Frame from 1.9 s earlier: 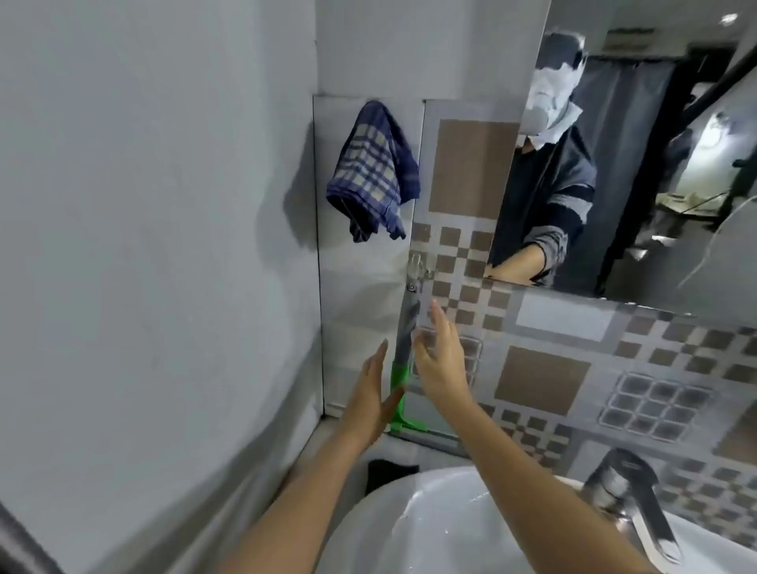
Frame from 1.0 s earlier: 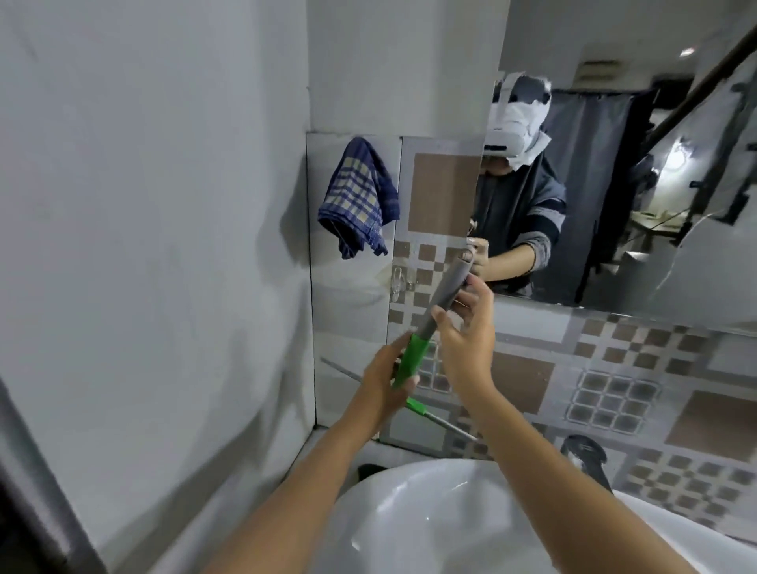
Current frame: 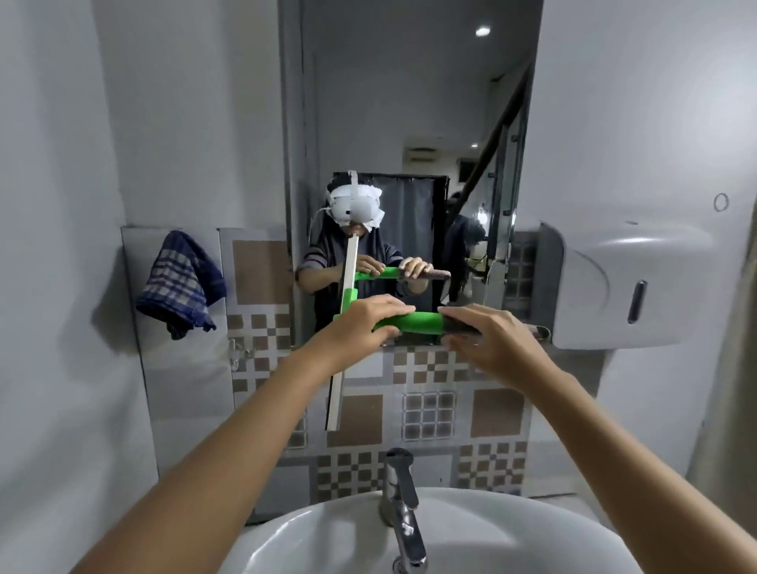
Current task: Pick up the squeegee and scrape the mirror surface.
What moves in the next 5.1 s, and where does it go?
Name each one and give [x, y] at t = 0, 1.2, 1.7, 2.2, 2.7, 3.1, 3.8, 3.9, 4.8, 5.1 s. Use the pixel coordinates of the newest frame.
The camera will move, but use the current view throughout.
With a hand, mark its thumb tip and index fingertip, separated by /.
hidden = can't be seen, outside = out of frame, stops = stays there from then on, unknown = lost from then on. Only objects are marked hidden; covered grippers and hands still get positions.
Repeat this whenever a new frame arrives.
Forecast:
green and gray squeegee: [418, 323] [365, 40] [356, 31] [422, 32] [498, 52] [513, 78] [386, 82] [376, 80] [430, 112] [483, 126]
left hand: [394, 330]/[410, 304] [327, 184]/[302, 161] [328, 185]/[302, 156] [330, 184]/[303, 155] [329, 188]/[304, 157] [327, 189]/[299, 159] [329, 208]/[303, 164] [329, 214]/[304, 171] [342, 232]/[315, 205] unknown
right hand: [444, 342]/[438, 309] [384, 48]/[377, 25] [375, 34]/[369, 16] [442, 43]/[439, 15] [517, 66]/[522, 57] [519, 100]/[523, 112] [384, 102]/[404, 108] [375, 100]/[395, 106] [444, 120]/[447, 94] [497, 137]/[499, 113]

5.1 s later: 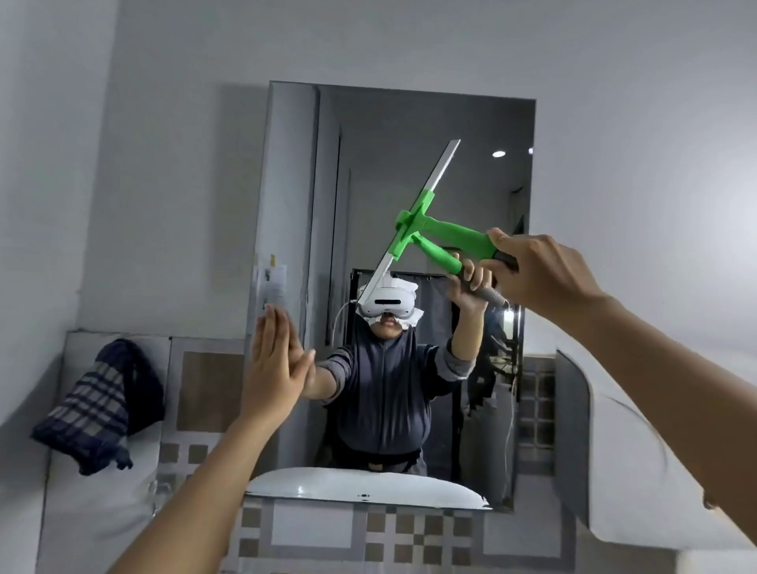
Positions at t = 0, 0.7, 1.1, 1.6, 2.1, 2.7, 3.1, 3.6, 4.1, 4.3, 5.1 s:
green and gray squeegee: [465, 240] [515, 292] [463, 298] [359, 286] [346, 279] [404, 291] [477, 308] [510, 359] [443, 399] [400, 406] [319, 429]
right hand: [486, 252]/[487, 225] [518, 322]/[528, 302] [445, 321]/[468, 313] [344, 313]/[373, 300] [349, 314]/[372, 287] [423, 312]/[425, 275] [501, 335]/[498, 297] [509, 391]/[526, 364] [423, 429]/[444, 419] [376, 433]/[403, 422] [309, 471]/[345, 434]

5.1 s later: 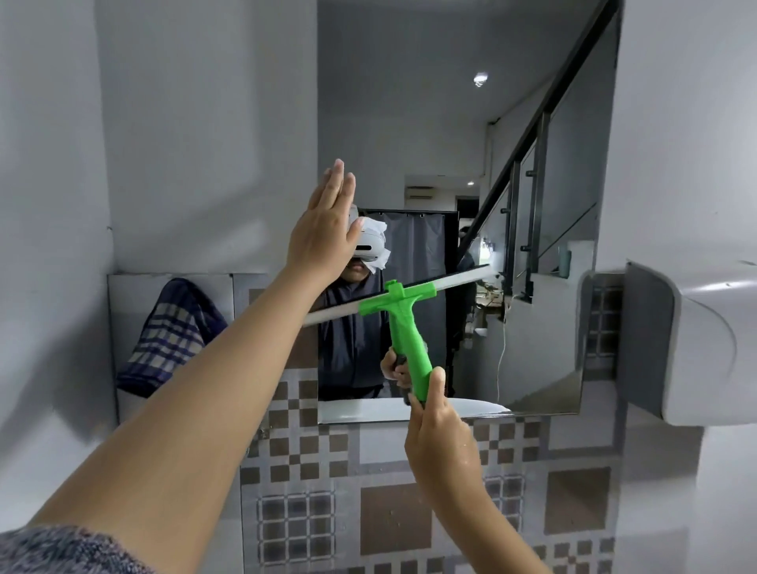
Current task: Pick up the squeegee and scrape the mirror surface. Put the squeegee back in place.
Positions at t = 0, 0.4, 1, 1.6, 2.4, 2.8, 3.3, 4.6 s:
green and gray squeegee: [415, 354] [507, 360] [529, 409] [448, 438] [436, 513] [438, 463] [404, 438] [229, 558]
left hand: [359, 217]/[348, 171] [365, 239]/[349, 194] [365, 249]/[353, 201] [361, 260]/[352, 212] [357, 297]/[351, 252] [380, 323]/[374, 288] [384, 475]/[404, 419] outside
right hand: [416, 392]/[441, 356] [540, 397]/[542, 353] [532, 446]/[552, 420] [426, 476]/[440, 457] [426, 549]/[445, 515] [450, 534]/[454, 500] [446, 487]/[420, 432] [218, 540]/[248, 476]

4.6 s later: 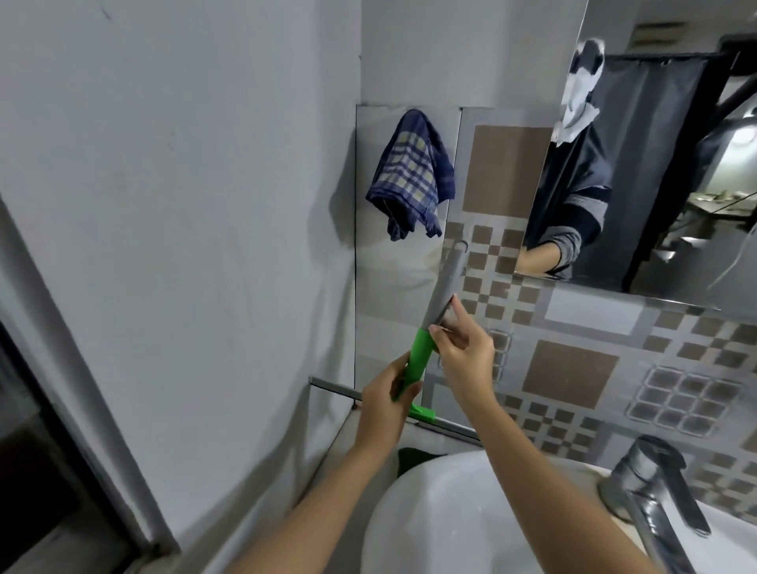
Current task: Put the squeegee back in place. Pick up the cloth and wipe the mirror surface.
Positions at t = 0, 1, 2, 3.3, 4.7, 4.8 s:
green and gray squeegee: [420, 354] [431, 377] [434, 353] [434, 353] [434, 353] hidden
blue plaid cloth: [410, 175] [410, 175] [419, 175] [590, 239] outside outside
left hand: [423, 379]/[417, 352] [431, 378]/[430, 363] [416, 145]/[415, 96] [609, 168]/[629, 121] [743, 170]/outside outside
right hand: [432, 330]/[454, 295] [435, 354]/[449, 324] [450, 144]/[438, 142] [681, 240]/[652, 210] outside outside

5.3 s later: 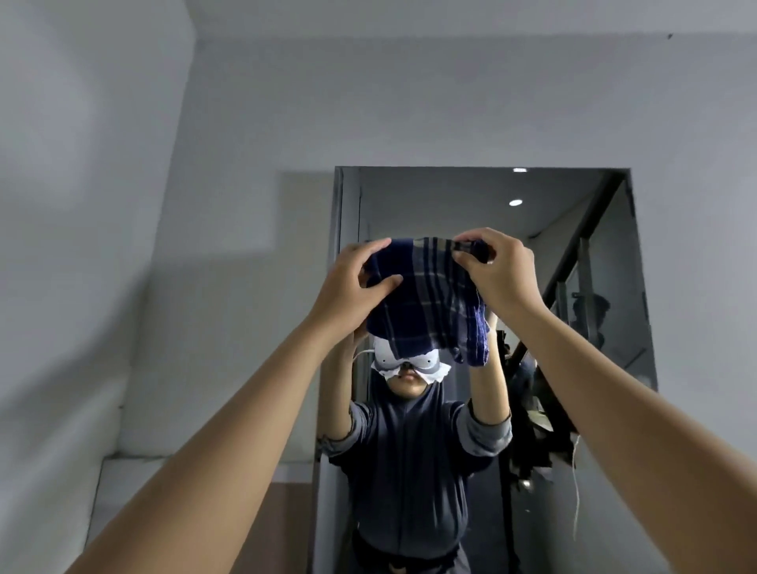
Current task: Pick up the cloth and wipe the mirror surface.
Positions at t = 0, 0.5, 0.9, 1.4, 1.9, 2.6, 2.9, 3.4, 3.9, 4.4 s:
blue plaid cloth: [428, 297] [428, 306] [408, 305] [430, 290] [371, 224] [574, 274] [485, 264] [409, 298] [590, 335] [432, 386]
left hand: [400, 274]/[391, 237] [399, 278]/[395, 239] [391, 280]/[396, 238] [371, 349]/[358, 301] [365, 367]/[352, 320] [367, 373]/[354, 328] [371, 391]/[354, 341] [371, 416]/[353, 366] [369, 379]/[357, 331] [369, 293]/[356, 249]
right hand: [459, 253]/[453, 240] [459, 263]/[471, 238] [422, 292]/[422, 270] [398, 277]/[439, 242] [331, 230]/[345, 181] [533, 244]/[583, 228] [441, 243]/[483, 214] [373, 330]/[363, 283] [542, 315]/[579, 279] [383, 376]/[416, 332]

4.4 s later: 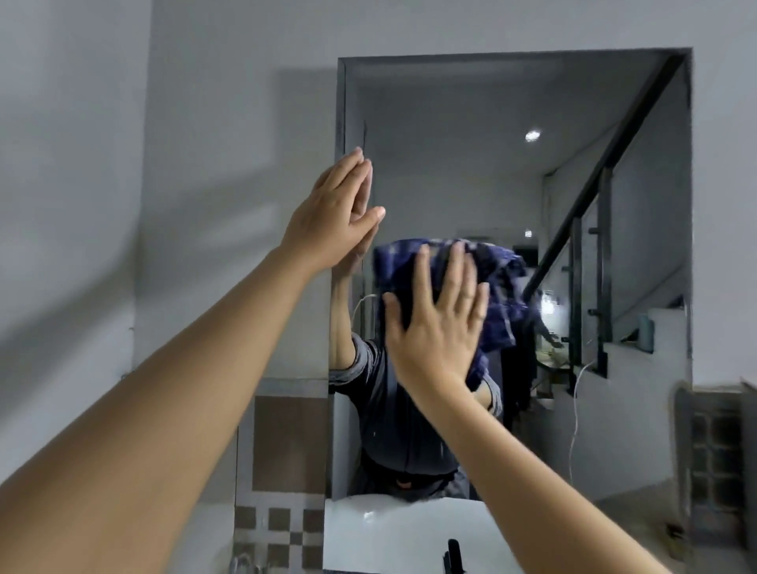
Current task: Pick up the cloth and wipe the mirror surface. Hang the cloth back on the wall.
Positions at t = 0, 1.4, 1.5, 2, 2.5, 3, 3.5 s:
blue plaid cloth: [450, 302] [505, 480] [574, 479] [518, 566] [394, 542] [318, 565] outside
left hand: [381, 205]/[364, 155] [388, 306]/[375, 260] [396, 306]/[376, 264] [396, 449]/[396, 416] [331, 504]/[327, 493] [314, 492]/[317, 481] [189, 563]/[208, 548]
right hand: [397, 293]/[432, 246] [477, 525]/[455, 466] [524, 509]/[518, 445] [476, 536]/[526, 512] [343, 532]/[372, 488] [347, 568]/[361, 507] outside/[203, 546]

